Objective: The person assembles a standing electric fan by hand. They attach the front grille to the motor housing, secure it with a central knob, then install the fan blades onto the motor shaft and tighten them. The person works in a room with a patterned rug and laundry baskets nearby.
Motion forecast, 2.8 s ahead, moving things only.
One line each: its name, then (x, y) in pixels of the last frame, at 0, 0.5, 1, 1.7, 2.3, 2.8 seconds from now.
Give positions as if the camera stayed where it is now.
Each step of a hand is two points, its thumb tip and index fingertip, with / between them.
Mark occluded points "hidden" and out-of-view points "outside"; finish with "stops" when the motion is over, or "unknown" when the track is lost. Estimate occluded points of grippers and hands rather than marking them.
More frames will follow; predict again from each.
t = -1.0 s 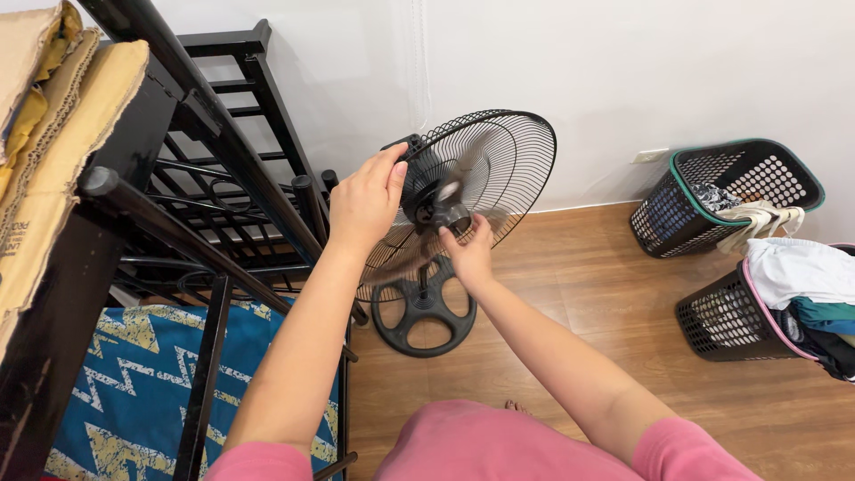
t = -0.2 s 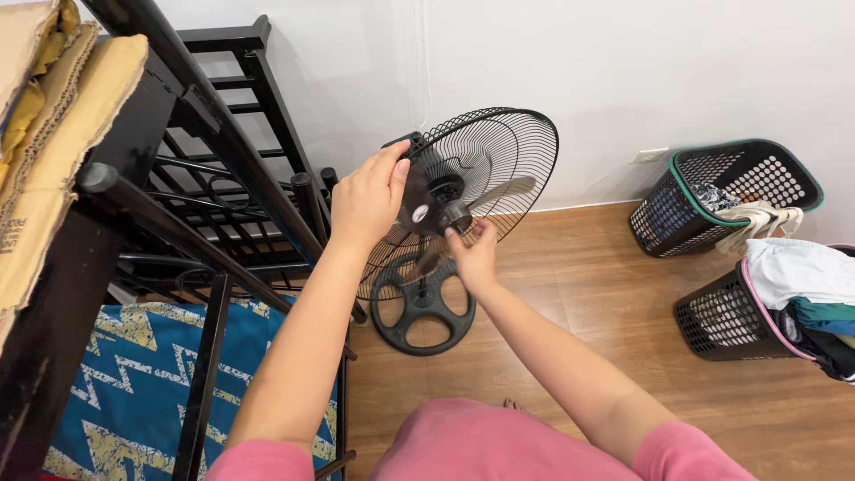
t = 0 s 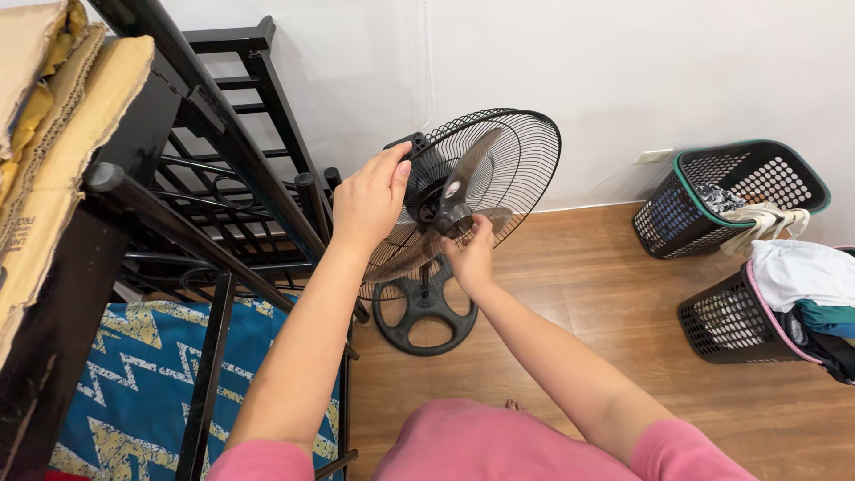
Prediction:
right hand: (445, 239)/(476, 216) (475, 224)/(474, 234) (447, 239)/(482, 212) (446, 238)/(483, 213) (445, 226)/(475, 221) (458, 219)/(466, 233)

